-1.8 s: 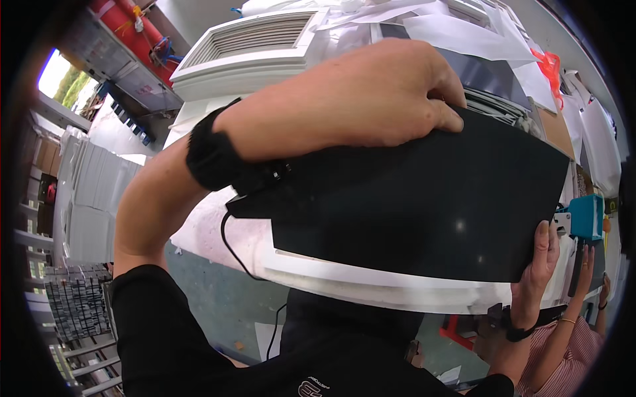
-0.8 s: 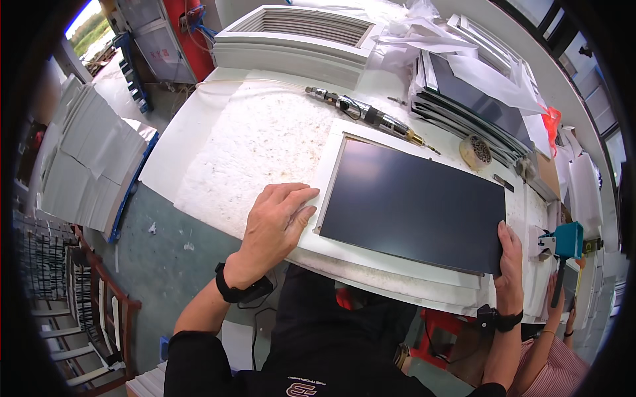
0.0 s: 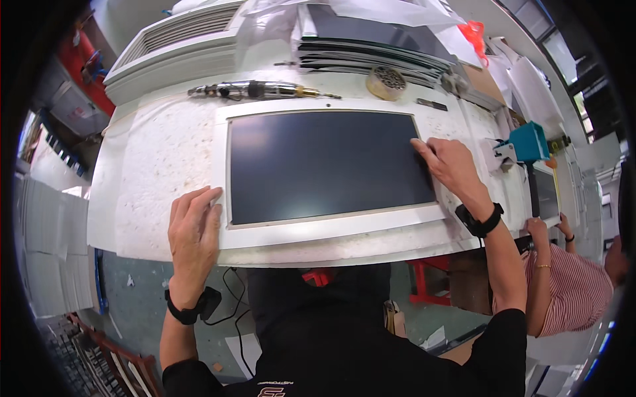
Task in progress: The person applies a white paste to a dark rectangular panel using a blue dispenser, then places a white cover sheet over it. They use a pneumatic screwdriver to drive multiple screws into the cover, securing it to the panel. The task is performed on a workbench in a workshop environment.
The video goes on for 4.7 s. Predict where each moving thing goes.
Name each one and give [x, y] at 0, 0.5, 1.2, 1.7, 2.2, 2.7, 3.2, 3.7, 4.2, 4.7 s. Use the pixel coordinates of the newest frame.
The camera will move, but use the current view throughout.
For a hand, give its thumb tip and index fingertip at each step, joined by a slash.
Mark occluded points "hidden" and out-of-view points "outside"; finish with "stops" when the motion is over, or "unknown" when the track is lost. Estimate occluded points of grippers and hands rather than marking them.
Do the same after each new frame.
dark rectangular panel: [330, 165] [371, 164] [331, 160] [331, 165] stops
pneumatic screwdriver: [256, 90] [256, 90] [256, 90] [256, 90] [256, 90] [256, 90] [263, 90] [248, 88] [223, 88] [223, 88]
left hand: [213, 208]/[216, 191] [358, 197]/[376, 149] [402, 170]/[399, 128] [273, 176]/[254, 126] [260, 233]/[252, 156] [253, 217]/[255, 154] [254, 93]/[256, 81] [240, 92]/[238, 85] [238, 306]/[241, 301] [263, 339]/[260, 341]
right hand: [416, 142]/[434, 158] [430, 206]/[439, 177] [423, 209]/[435, 177] [426, 208]/[435, 177] [418, 213]/[435, 179] [417, 212]/[431, 183] [419, 212]/[431, 184] [418, 214]/[432, 185] [439, 282]/[435, 277] [378, 320]/[372, 321]

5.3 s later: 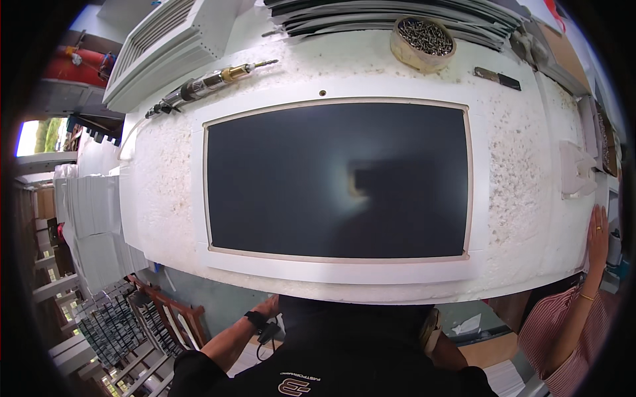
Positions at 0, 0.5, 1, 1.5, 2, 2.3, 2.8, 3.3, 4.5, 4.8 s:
left hand: [291, 293]/[290, 295] [293, 274]/[292, 275] [300, 261]/[299, 262] [303, 253]/[303, 253] [305, 262]/[306, 260] [292, 259]/[293, 252] [285, 319]/[295, 309] [329, 339]/[349, 348] [320, 296]/[338, 299] [262, 264]/[267, 259]
right hand: [426, 292]/[420, 291] [428, 288]/[423, 287] [432, 277]/[426, 276] [432, 282]/[426, 281] [420, 300]/[414, 298] [422, 294]/[420, 292] [467, 301]/[461, 307] unknown

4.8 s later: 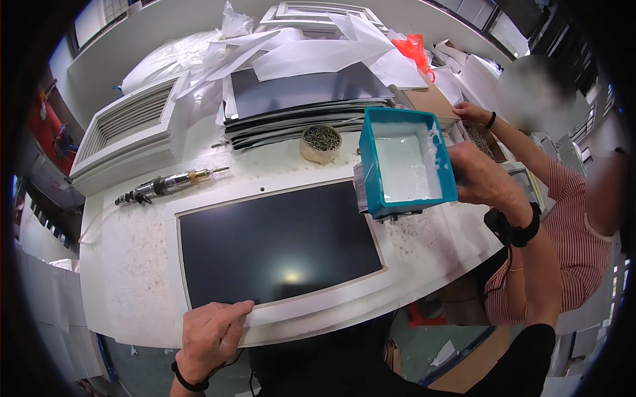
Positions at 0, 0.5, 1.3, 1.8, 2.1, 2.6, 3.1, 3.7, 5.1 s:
blue glue roller dispenser: [404, 164] [402, 155] [383, 161] [290, 172] [266, 177] [208, 194] [307, 146] [403, 203] [198, 190]
left hand: [243, 314]/[248, 304] [178, 296]/[180, 282] [187, 297]/[186, 281] [191, 297]/[193, 280] [197, 296]/[195, 278] [197, 300]/[196, 281] [194, 300]/[194, 281] [190, 296]/[193, 280] [191, 295]/[178, 269]
right hand: [433, 185]/[429, 169] [424, 173]/[427, 159] [404, 175]/[407, 162] [320, 188]/[311, 179] [296, 191]/[286, 184] [237, 211]/[233, 199] [332, 173]/[325, 144] [425, 230]/[425, 213] [222, 224]/[219, 204]

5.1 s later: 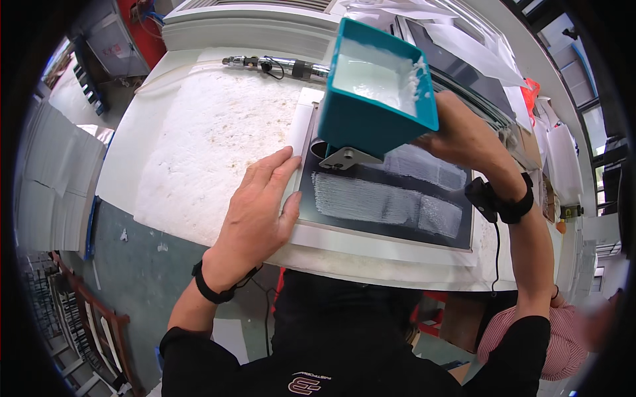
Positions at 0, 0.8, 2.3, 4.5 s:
blue glue roller dispenser: [376, 94] [497, 181] [548, 205] [557, 210]
left hand: [292, 196]/[297, 159] [280, 194]/[293, 158] [260, 193]/[277, 157] [551, 27]/[543, 25]
right hand: [395, 139]/[397, 119] [505, 214]/[509, 200] [541, 228]/[542, 232] [508, 246]/[507, 246]

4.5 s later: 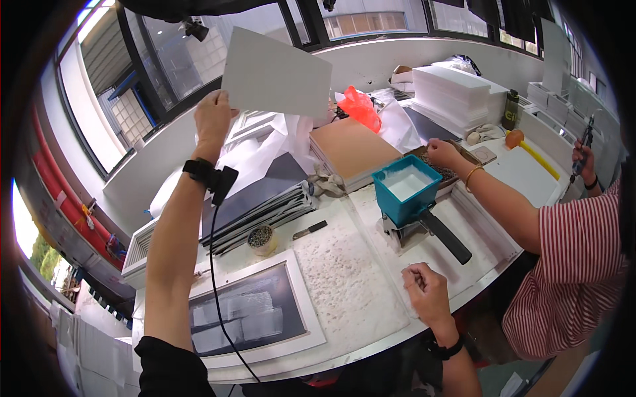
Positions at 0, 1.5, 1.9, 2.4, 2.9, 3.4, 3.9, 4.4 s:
white cover sheet: [277, 74] [276, 353] [290, 242] [282, 235] [271, 303] [273, 306] [273, 303] [255, 317]
left hand: [224, 91]/[230, 93] [199, 344]/[221, 346] [166, 336]/[170, 326] [176, 343]/[181, 336] [184, 344]/[183, 336] [184, 345]/[183, 338] [193, 362]/[185, 345] [196, 360]/[196, 345]
right hand: [406, 275]/[407, 275] [394, 334]/[390, 323] [372, 225]/[375, 195] [360, 208]/[365, 182] [313, 261]/[315, 238] [312, 264]/[313, 241] [312, 266]/[314, 244] [303, 290]/[308, 269]

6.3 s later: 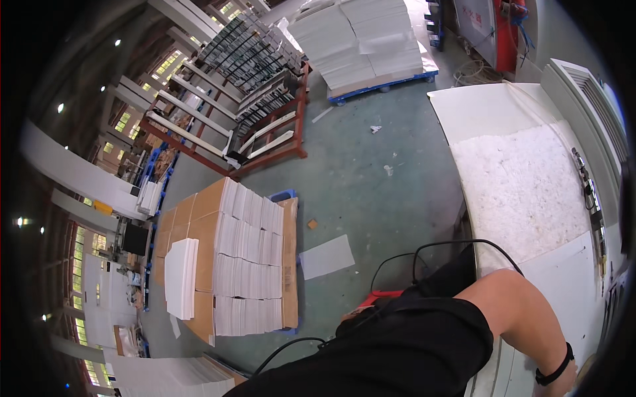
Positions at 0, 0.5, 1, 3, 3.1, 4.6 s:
left hand: outside/[551, 396] [542, 396]/[547, 388] [554, 327]/[569, 299] [507, 333]/[565, 301] [507, 332]/[562, 301] [561, 266]/[579, 254]

